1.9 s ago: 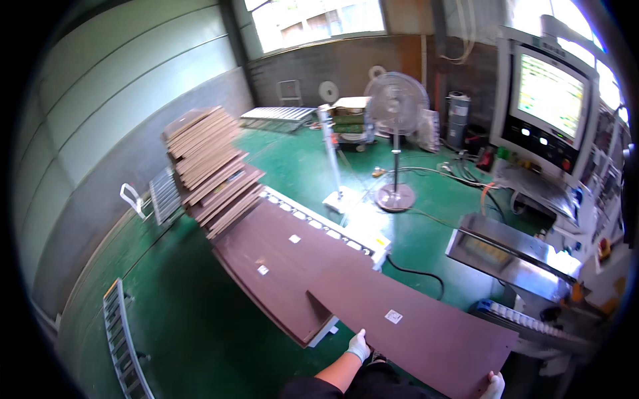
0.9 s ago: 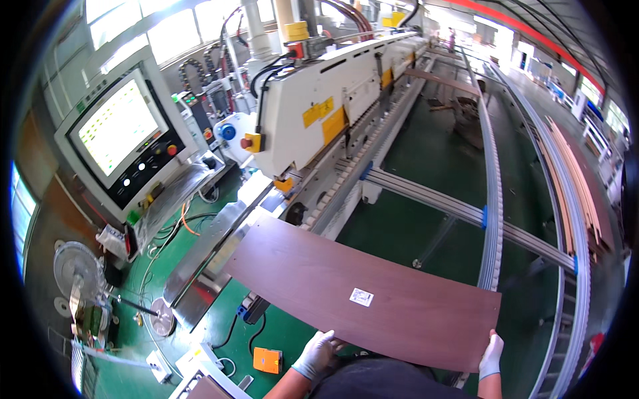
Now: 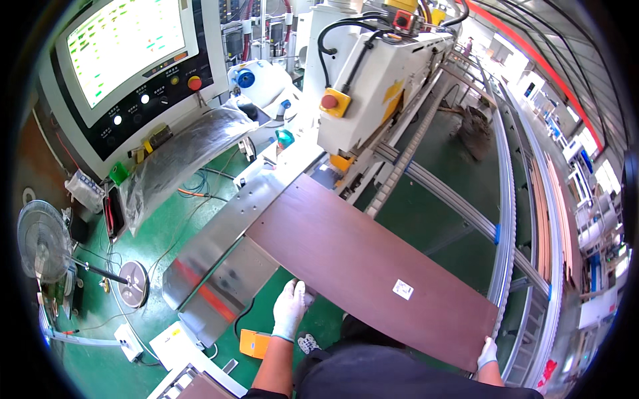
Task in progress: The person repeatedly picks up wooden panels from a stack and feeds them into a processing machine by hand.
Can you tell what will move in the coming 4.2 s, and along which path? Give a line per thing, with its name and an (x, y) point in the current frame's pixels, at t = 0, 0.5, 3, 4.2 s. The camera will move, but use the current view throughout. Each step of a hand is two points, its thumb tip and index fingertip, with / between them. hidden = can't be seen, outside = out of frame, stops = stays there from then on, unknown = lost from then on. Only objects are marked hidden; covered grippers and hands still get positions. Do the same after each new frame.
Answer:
left hand: (300, 284)/(297, 282) (307, 251)/(321, 254) outside outside
right hand: (486, 335)/(483, 333) (497, 325)/(491, 326) (304, 261)/(306, 253) (288, 304)/(287, 296)

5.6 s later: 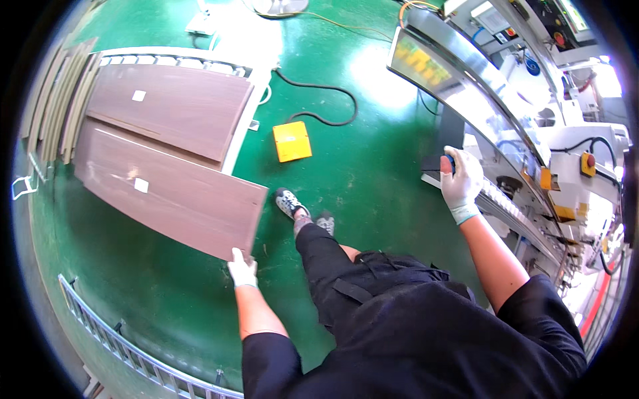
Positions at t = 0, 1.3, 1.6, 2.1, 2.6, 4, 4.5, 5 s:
brown wooden panel with white label and scuff mark: (165, 195) (239, 191) (249, 185) (201, 186) (215, 257) (407, 202) (452, 263) (424, 243)
left hand: (234, 249)/(237, 251) (224, 245)/(239, 231) (183, 224)/(196, 209) (176, 243)/(179, 225) (233, 261)/(230, 264) (307, 177)/(331, 178) (444, 249)/(438, 252) (449, 186)/(436, 187)
right hand: (443, 158)/(448, 149) (384, 207)/(374, 204) (421, 196)/(408, 195) (350, 139)/(345, 139) (133, 308)/(126, 267) (468, 322)/(456, 318) (397, 395)/(398, 384) (381, 390)/(380, 386)

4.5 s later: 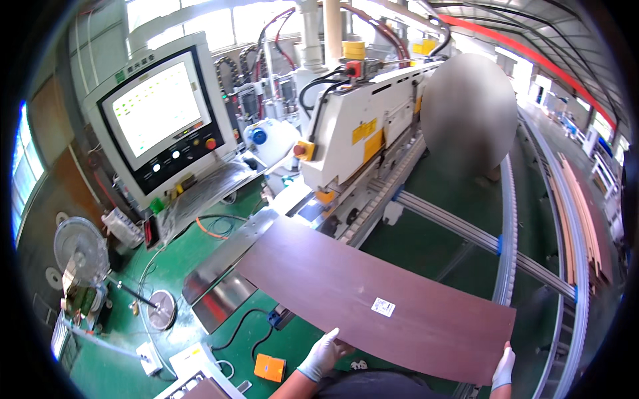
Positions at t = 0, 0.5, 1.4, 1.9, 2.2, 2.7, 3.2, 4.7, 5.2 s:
brown wooden panel with white label and scuff mark: (377, 301) (376, 301) (366, 289) (392, 259) (413, 244) (436, 222) (441, 189) hidden hidden
left hand: (336, 330)/(346, 327) (298, 309)/(299, 316) (289, 273)/(303, 278) (314, 241)/(326, 245) (326, 224)/(335, 229) (345, 224)/(341, 227) (315, 272)/(310, 270) outside outside
right hand: (510, 342)/(501, 340) (498, 358)/(496, 357) (507, 350)/(503, 357) (512, 310)/(512, 317) (504, 287)/(509, 294) (431, 232)/(443, 225) (345, 278)/(346, 263) (284, 284)/(291, 280) (285, 285)/(291, 282)

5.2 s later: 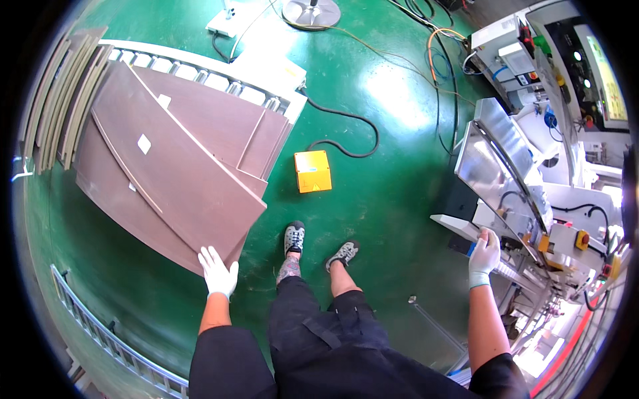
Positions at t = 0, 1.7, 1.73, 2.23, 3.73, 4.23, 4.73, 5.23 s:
brown grooved wooden panel with white label: (175, 168) (296, 219) (307, 224) (414, 274) (443, 289) (457, 291) (478, 300) (493, 311)
left hand: (232, 264)/(208, 247) (237, 237)/(252, 233) (228, 231)/(243, 227) (303, 236)/(327, 235) (472, 208)/(464, 218) (496, 224)/(487, 235) (508, 237)/(501, 242) (497, 242)/(487, 245)
right hand: (485, 231)/(483, 231) (430, 291)/(426, 281) (441, 295)/(436, 285) (475, 373)/(463, 371) outside outside (408, 393)/(404, 391) (465, 331)/(472, 336)

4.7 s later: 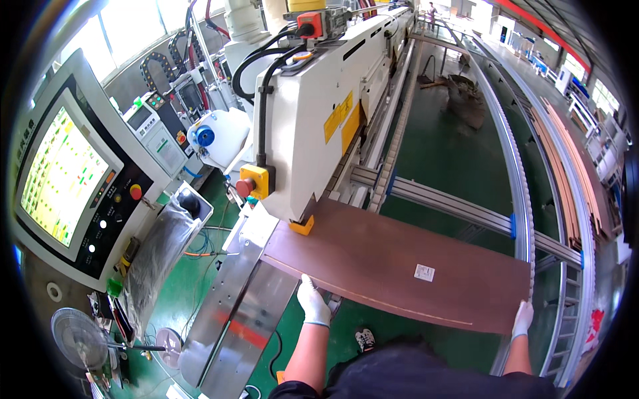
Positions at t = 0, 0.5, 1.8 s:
brown grooved wooden panel with white label: (401, 267) (425, 222) hidden
left hand: (304, 274)/(318, 271) (317, 277)/(326, 281) outside
right hand: (523, 301)/(522, 300) (446, 267)/(456, 251) (289, 359)/(296, 349)

